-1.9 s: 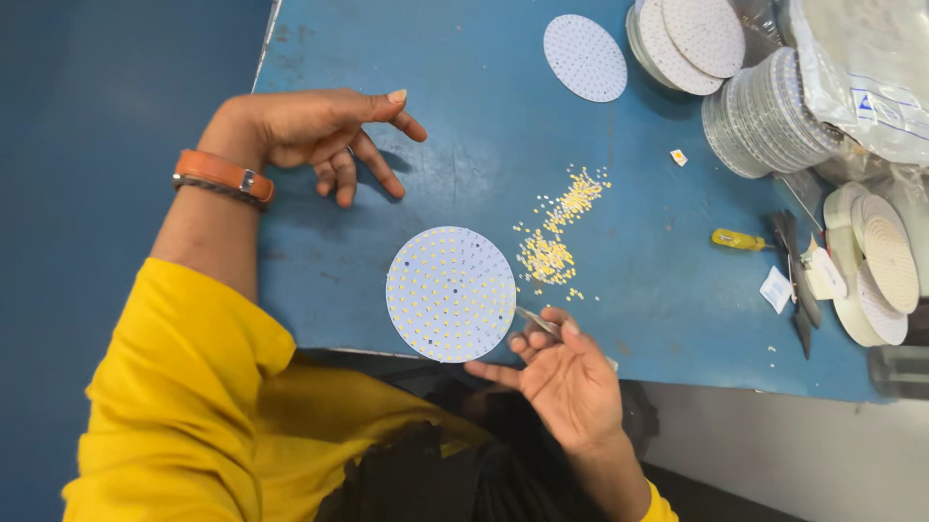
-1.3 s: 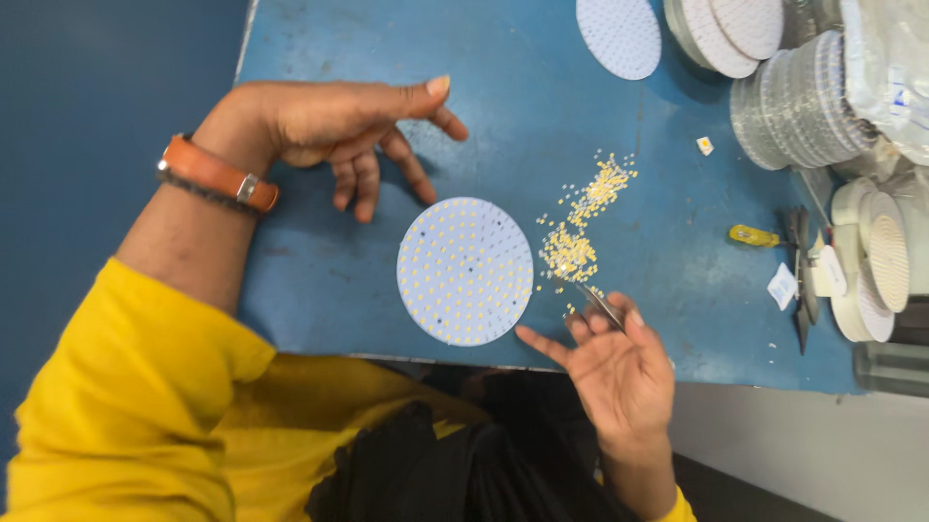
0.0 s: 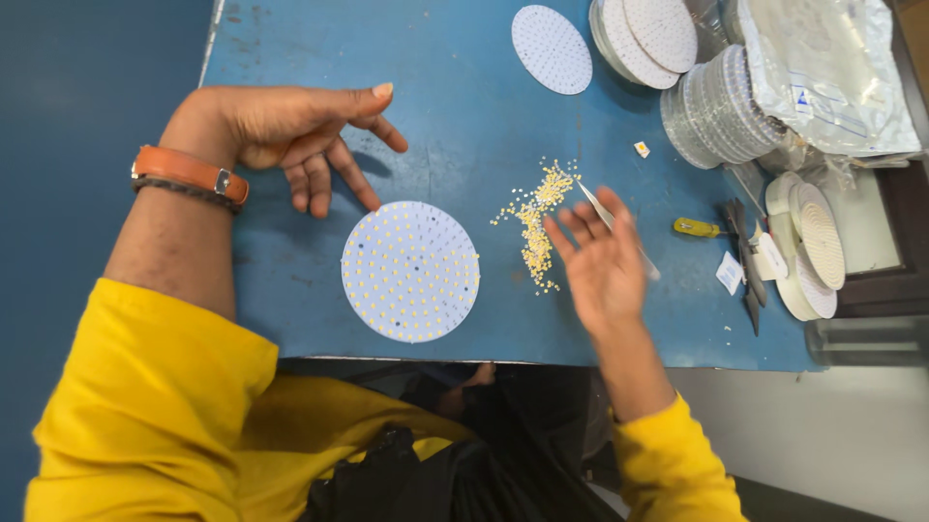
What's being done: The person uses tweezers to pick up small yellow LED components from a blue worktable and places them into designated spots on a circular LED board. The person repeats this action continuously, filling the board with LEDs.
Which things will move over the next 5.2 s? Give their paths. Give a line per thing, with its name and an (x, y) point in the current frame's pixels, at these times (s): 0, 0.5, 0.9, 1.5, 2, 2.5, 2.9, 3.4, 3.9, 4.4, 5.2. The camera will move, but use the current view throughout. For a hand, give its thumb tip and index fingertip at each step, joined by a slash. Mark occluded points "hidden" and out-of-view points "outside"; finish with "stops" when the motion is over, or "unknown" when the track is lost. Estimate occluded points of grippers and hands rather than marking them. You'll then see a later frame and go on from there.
metal tweezers: (617, 229) (593, 248) (619, 197) (588, 378) (589, 391) (581, 392) (581, 393) (585, 388) (583, 390) (516, 428) (542, 368)
round white board with yellow LEDs: (409, 271) (427, 305) (427, 305) (415, 319) (416, 324) (416, 332) (416, 336) (413, 337) (413, 339) (401, 332) (408, 331)
pile of tiny yellow LEDs: (540, 218) (542, 212) (516, 262) stops
left hand: (393, 90)/(392, 143) (406, 117)/(424, 163) (413, 122)/(429, 167) (411, 178)/(437, 212) (422, 198)/(434, 222) (419, 207)/(431, 225) (417, 206)/(431, 229) (418, 210)/(429, 228) (416, 214)/(427, 231) (414, 204)/(429, 227) (418, 204)/(429, 227)
right hand: (625, 220)/(602, 197) (596, 241)/(568, 239) (612, 177)/(590, 169) (563, 374)/(547, 360) (554, 381)/(559, 368) (551, 387)/(554, 368) (549, 389)/(552, 367) (553, 383)/(556, 364) (551, 381)/(557, 363) (487, 405)/(498, 399) (508, 351)/(518, 341)

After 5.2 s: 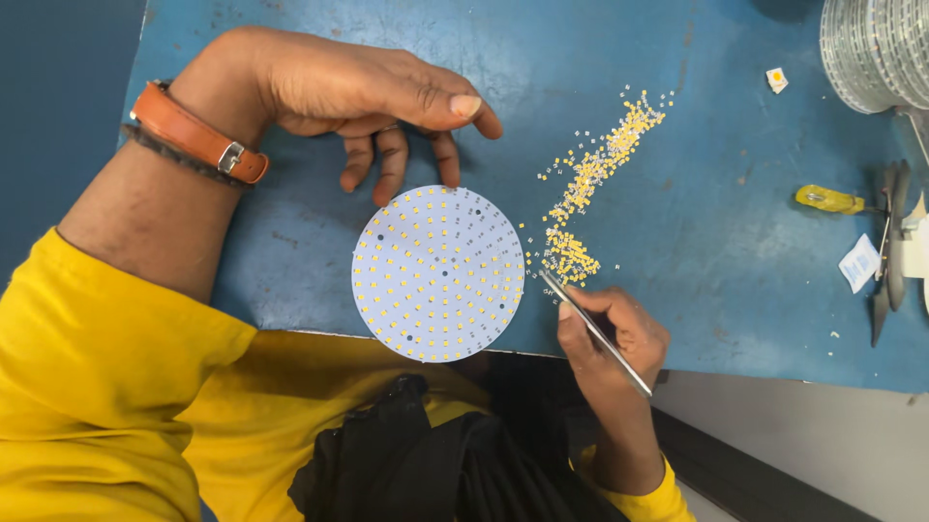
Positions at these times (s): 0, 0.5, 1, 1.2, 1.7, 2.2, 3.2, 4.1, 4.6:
metal tweezers: (597, 334) (588, 339) (545, 388) (544, 388) (589, 321) (587, 320) (572, 379) (581, 299) (574, 290)
left hand: (468, 105)/(486, 133) (470, 116)/(489, 132) (459, 112)/(480, 130) (456, 119)/(480, 129) (478, 122)/(496, 139) (474, 127)/(497, 137) (471, 123)/(481, 131) (469, 129)/(494, 138) (466, 132)/(492, 138)
right hand: (559, 305)/(574, 294) (554, 314)/(563, 304) (510, 360)/(523, 351) (510, 359)/(521, 348) (554, 296)/(568, 280) (554, 296)/(570, 280) (533, 357)/(545, 346) (541, 273)/(554, 257) (537, 273)/(551, 249)

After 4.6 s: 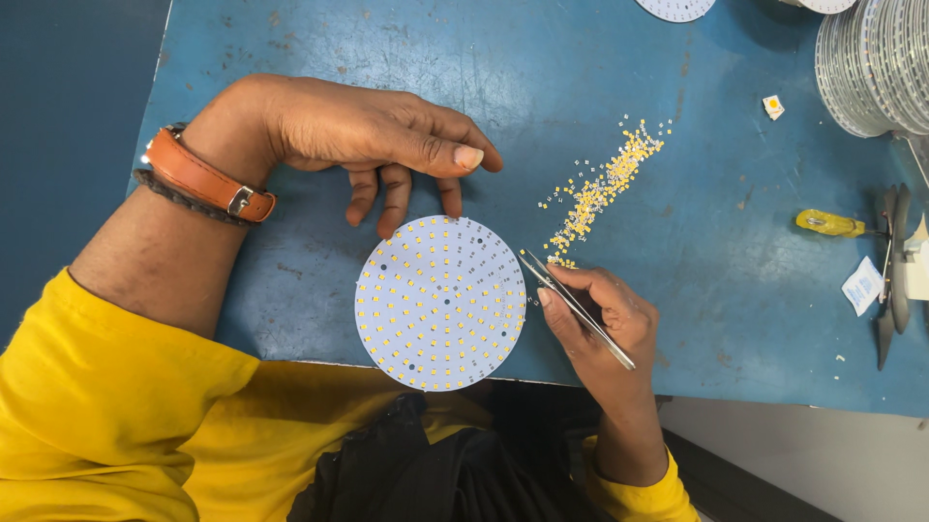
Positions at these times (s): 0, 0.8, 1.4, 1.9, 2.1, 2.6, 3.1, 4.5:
metal tweezers: (578, 310) (561, 424) (551, 423) (606, 378) (599, 383) (603, 379) (533, 430) (611, 374)
left hand: (469, 162)/(495, 160) (464, 154)/(481, 148) (461, 151)/(478, 149) (470, 158)/(491, 159) (467, 160)/(488, 158) (468, 155)/(483, 154) (456, 161)/(477, 147) (470, 161)/(491, 157)
right hand: (540, 292)/(555, 269) (529, 393)/(544, 387) (524, 390)/(539, 379) (574, 352)/(589, 338) (565, 357)/(583, 343) (573, 359)/(585, 343) (506, 401)/(518, 396) (583, 343)/(598, 336)

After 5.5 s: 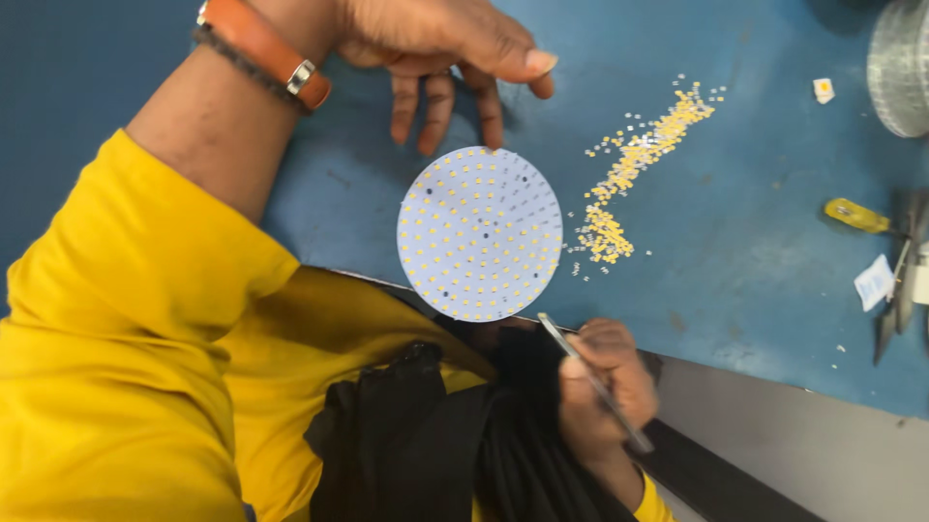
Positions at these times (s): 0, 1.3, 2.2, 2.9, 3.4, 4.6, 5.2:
metal tweezers: (594, 381) (652, 338) (632, 338) (634, 336) (632, 338) (551, 380) (651, 391)
left hand: (536, 68)/(534, 89) (528, 85)/(528, 103) (522, 92)/(520, 97) (522, 87)/(519, 97) (520, 90)/(516, 96) (535, 79)/(527, 71) (536, 27)/(531, 51)
right hand: (569, 350)/(576, 350) (625, 307)/(632, 301) (600, 314)/(616, 299) (604, 311)/(618, 296) (607, 313)/(619, 300) (529, 348)/(540, 341) (634, 367)/(630, 358)

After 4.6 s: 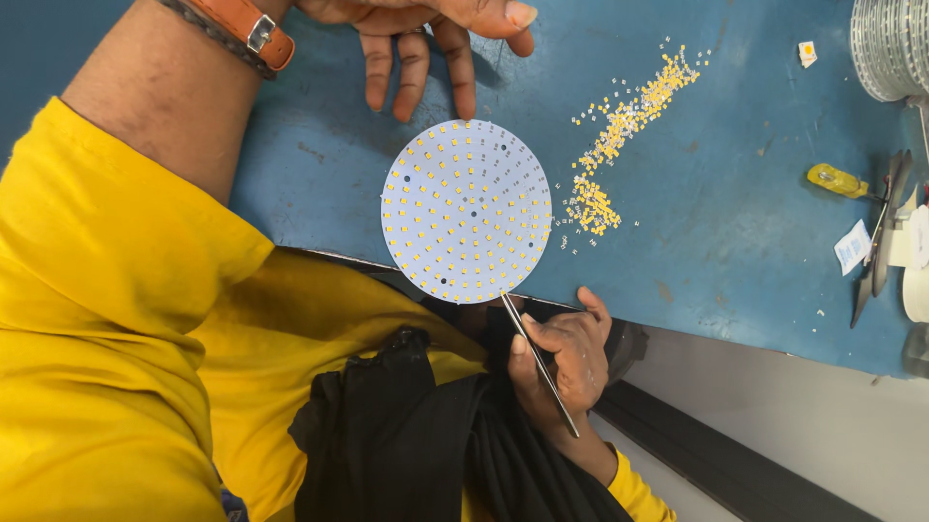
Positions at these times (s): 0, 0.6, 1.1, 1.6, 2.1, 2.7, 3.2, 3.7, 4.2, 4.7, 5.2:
metal tweezers: (540, 364) (643, 372) (691, 271) (707, 268) (655, 308) (529, 299) (521, 297) (591, 300) (653, 273) (632, 237) (711, 235)
round white board with yellow LEDs: (466, 212) (475, 214) (476, 191) (483, 145) (474, 159) (460, 172) (457, 174) (459, 175) (466, 194) stops
left hand: (520, 43)/(510, 39) outside/(514, 15) outside outside outside outside outside/(533, 3) outside/(546, 3) (573, 14)/(569, 59) (567, 33)/(557, 64) (586, 23)/(567, 55)
right hand: (517, 332)/(528, 325) (626, 349)/(621, 340) (707, 269)/(681, 281) (728, 267)/(695, 272) (636, 274)/(617, 279) (501, 263)/(513, 255) (491, 263)/(505, 255) (560, 273)/(568, 259) (620, 237)/(619, 229) (604, 210)/(610, 197) (729, 234)/(710, 244)

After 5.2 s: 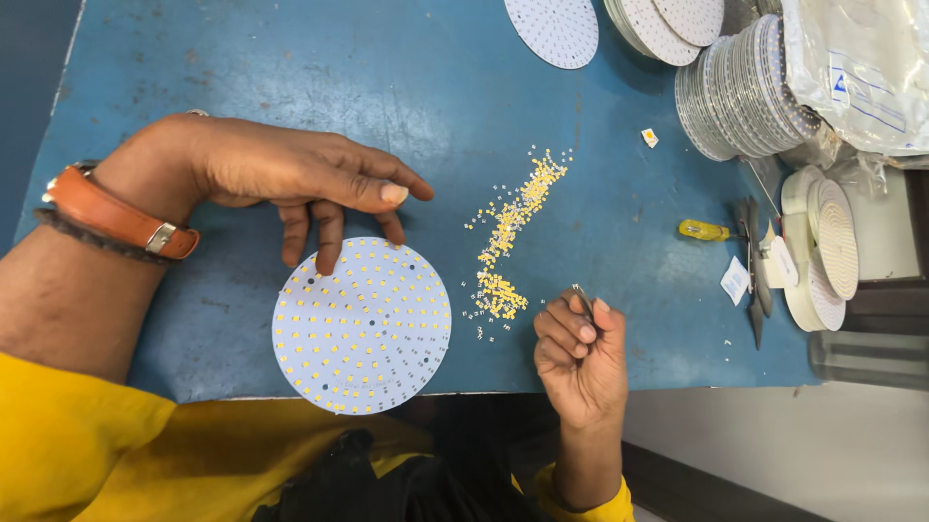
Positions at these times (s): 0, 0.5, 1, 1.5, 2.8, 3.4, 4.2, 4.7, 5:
metal tweezers: (586, 309) (455, 407) (494, 358) (484, 366) (535, 365) (531, 367) (536, 368) (535, 366) (510, 387)
round white board with yellow LEDs: (361, 325) (341, 326) (349, 327) (356, 327) (364, 330) (366, 330) (366, 329) (361, 330) (358, 329)
left hand: (405, 200)/(426, 189) (377, 196)/(410, 189) (382, 202)/(409, 197) (391, 205)/(402, 192) (391, 213)/(413, 200) (395, 218)/(414, 201) (395, 222)/(415, 202) (391, 221)/(415, 203) (392, 215)/(407, 194)
right hand: (600, 305)/(587, 317) (426, 381)/(434, 370) (458, 361)/(459, 338) (446, 367)/(446, 339) (502, 352)/(509, 333) (498, 356)/(508, 334) (501, 356)/(510, 333) (503, 354)/(510, 335) (477, 390)/(475, 363)

